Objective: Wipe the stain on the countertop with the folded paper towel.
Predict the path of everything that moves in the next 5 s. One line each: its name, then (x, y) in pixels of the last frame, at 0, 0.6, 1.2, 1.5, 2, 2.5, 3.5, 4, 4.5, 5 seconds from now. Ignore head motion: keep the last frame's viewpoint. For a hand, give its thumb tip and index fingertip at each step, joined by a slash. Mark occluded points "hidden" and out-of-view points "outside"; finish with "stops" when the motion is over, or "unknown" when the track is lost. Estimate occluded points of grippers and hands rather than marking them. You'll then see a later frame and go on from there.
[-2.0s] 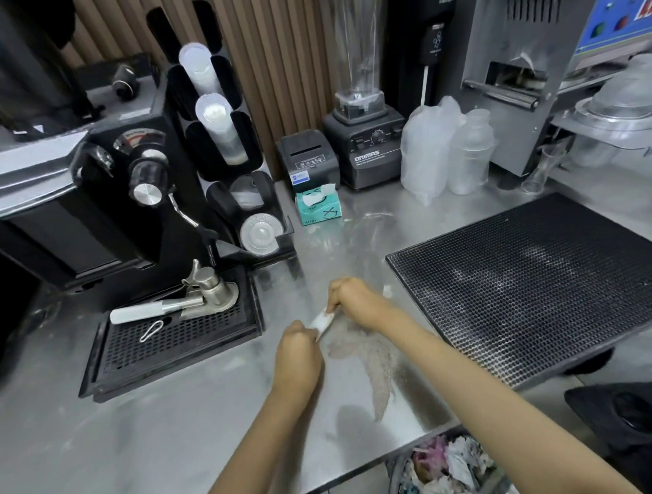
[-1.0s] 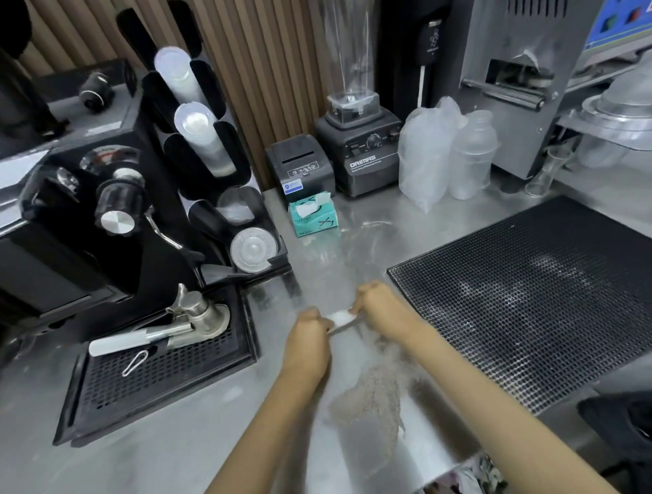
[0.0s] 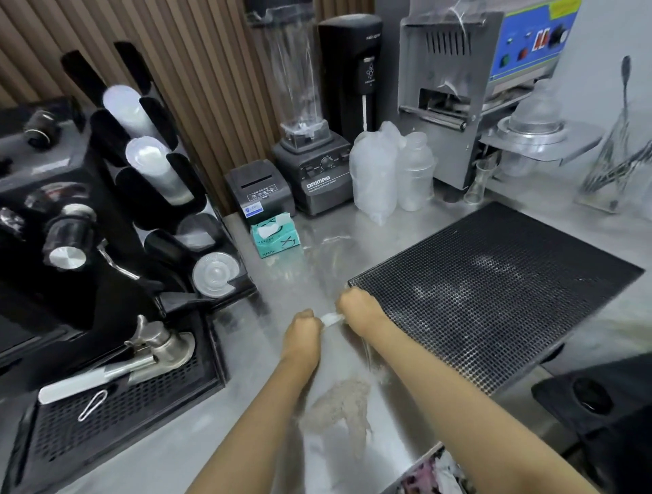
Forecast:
white paper towel: (331, 319) (351, 348) (310, 351) (287, 396) (320, 390) (339, 384) (330, 416) (308, 444) (308, 446) (321, 458)
left hand: (315, 331)/(313, 331) (336, 358)/(329, 368) (292, 365)/(301, 371) (272, 418)/(277, 417) (323, 422)/(323, 416) (323, 404)/(326, 409) (322, 452)/(331, 447) (297, 474)/(308, 469) (300, 481)/(307, 464) (318, 488)/(322, 475)
right hand: (353, 305)/(348, 303) (381, 343)/(375, 347) (336, 351)/(330, 346) (306, 383)/(304, 383) (331, 369)/(328, 368) (353, 372)/(360, 374) (343, 395)/(340, 395) (314, 430)/(313, 428) (309, 415)/(303, 427) (324, 434)/(324, 436)

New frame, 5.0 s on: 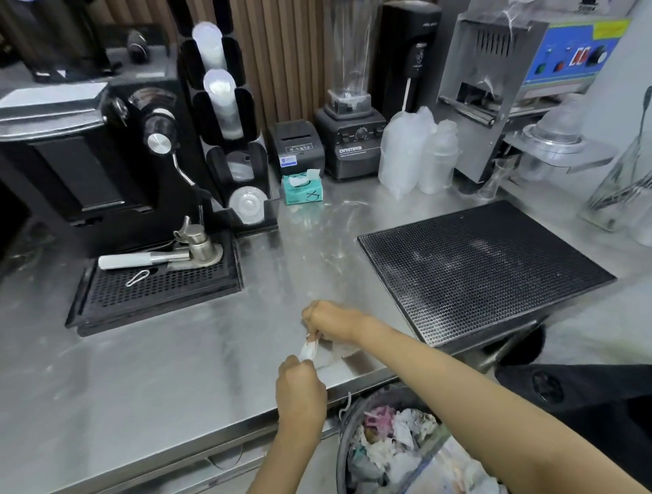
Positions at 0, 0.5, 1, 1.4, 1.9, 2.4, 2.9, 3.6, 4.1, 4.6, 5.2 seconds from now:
white paper towel: (309, 350) (332, 293) (344, 322) (322, 307) (320, 337) (372, 352) (378, 337) (388, 354) (380, 325) (378, 324) (374, 319)
left hand: (303, 369)/(307, 365) (321, 312)/(331, 316) (325, 334)/(336, 334) (306, 320)/(314, 322) (318, 363)/(320, 368) (364, 377)/(367, 372) (359, 357)/(370, 358) (367, 362)/(375, 358) (362, 331)/(366, 333) (353, 336)/(364, 335) (350, 331)/(358, 329)
right hand: (314, 335)/(316, 334) (347, 283)/(345, 283) (357, 319)/(356, 320) (334, 302)/(333, 302) (327, 323)/(334, 313) (382, 338)/(383, 340) (391, 319)/(386, 323) (401, 352)/(405, 352) (406, 318)/(396, 317) (407, 314)/(393, 313) (402, 307)/(393, 309)

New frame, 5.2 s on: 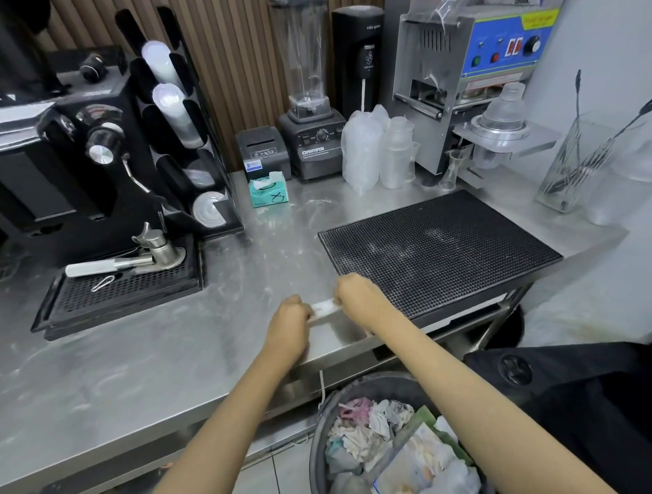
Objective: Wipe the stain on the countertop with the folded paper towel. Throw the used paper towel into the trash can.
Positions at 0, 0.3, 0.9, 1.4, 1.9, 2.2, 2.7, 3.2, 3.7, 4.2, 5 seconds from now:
white paper towel: (324, 309) (335, 338) (336, 341) (326, 309) (365, 335) (385, 323) (387, 302) (381, 304) (378, 294) (372, 308) (364, 297)
left hand: (301, 321)/(310, 319) (311, 343)/(320, 341) (311, 349)/(322, 347) (302, 322)/(314, 319) (338, 335)/(349, 338) (355, 333)/(363, 335) (374, 309)/(380, 314) (364, 305)/(375, 313) (375, 304)/(372, 302) (366, 295)/(365, 294) (326, 278)/(329, 271)
right hand: (348, 296)/(342, 298) (359, 336)/(356, 337) (365, 337)/(355, 337) (349, 297)/(344, 297) (391, 332)/(377, 328) (396, 314)/(394, 303) (395, 295)/(399, 283) (399, 288)/(393, 287) (392, 286)/(392, 304) (388, 291)/(379, 294) (399, 290)/(388, 294)

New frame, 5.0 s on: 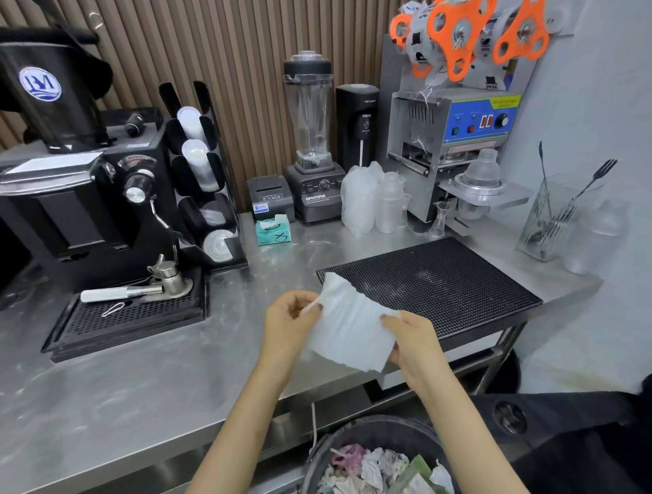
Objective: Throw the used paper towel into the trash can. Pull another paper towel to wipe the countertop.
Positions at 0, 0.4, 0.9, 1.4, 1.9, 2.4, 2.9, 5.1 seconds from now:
white paper towel: (351, 325) (364, 324) (339, 328) (350, 321) (314, 336) (169, 370) outside (21, 304)
left hand: (319, 306)/(322, 299) (353, 334)/(349, 300) (313, 304)/(318, 306) (344, 328)/(353, 334) (294, 340)/(274, 316) (145, 387)/(129, 384) outside outside
right hand: (383, 320)/(374, 324) (370, 319)/(353, 310) (364, 324)/(354, 331) (360, 310)/(343, 316) (328, 329)/(327, 307) (192, 360)/(190, 341) outside (25, 310)/(23, 307)

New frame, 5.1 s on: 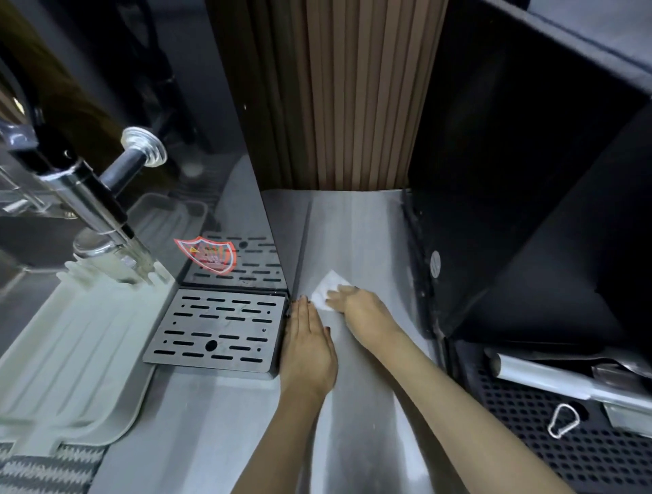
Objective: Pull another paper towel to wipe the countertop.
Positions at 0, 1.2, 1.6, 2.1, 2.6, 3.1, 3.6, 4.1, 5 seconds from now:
white paper towel: (330, 290) (373, 234) (417, 288) (375, 251) (369, 367) (340, 229) (357, 323) (387, 272) (367, 346)
left hand: (322, 322)/(305, 294) (322, 322)/(306, 292) (321, 324)/(307, 295) (321, 323)/(307, 294) (317, 326)/(307, 294) (315, 324)/(305, 290) (316, 326)/(306, 293) (316, 328)/(306, 294) (321, 396)/(308, 349)
right hand: (341, 306)/(328, 293) (376, 254)/(366, 238) (410, 314)/(408, 297) (381, 268)/(367, 249) (382, 383)/(358, 365) (349, 243)/(334, 219) (373, 345)/(342, 314) (395, 291)/(377, 265) (388, 373)/(358, 336)

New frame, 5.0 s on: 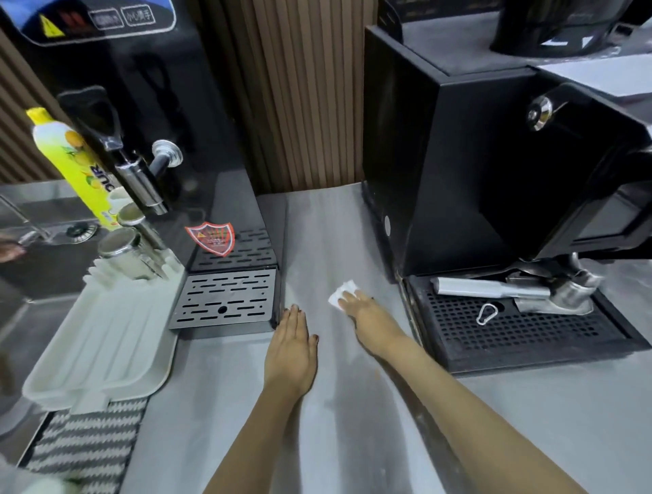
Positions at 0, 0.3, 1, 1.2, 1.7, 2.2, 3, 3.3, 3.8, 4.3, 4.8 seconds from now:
white paper towel: (343, 295) (358, 280) (347, 244) (302, 243) (343, 314) (347, 258) (343, 362) (369, 364) (354, 428) (323, 326) (356, 358)
left hand: (312, 331)/(298, 305) (307, 330)/(298, 305) (306, 331)/(298, 304) (305, 330)/(299, 305) (305, 331)/(299, 305) (304, 332)/(298, 306) (304, 332)/(297, 308) (303, 330)/(300, 313) (284, 388)/(276, 362) (262, 404)/(255, 372) (261, 399)/(255, 369)
right hand: (362, 312)/(336, 289) (376, 302)/(356, 280) (355, 256)/(340, 239) (319, 252)/(298, 238) (369, 327)/(335, 318) (359, 273)/(338, 256) (370, 386)/(336, 368) (405, 400)/(363, 366) (401, 457)/(349, 433) (347, 341)/(319, 324) (395, 391)/(353, 366)

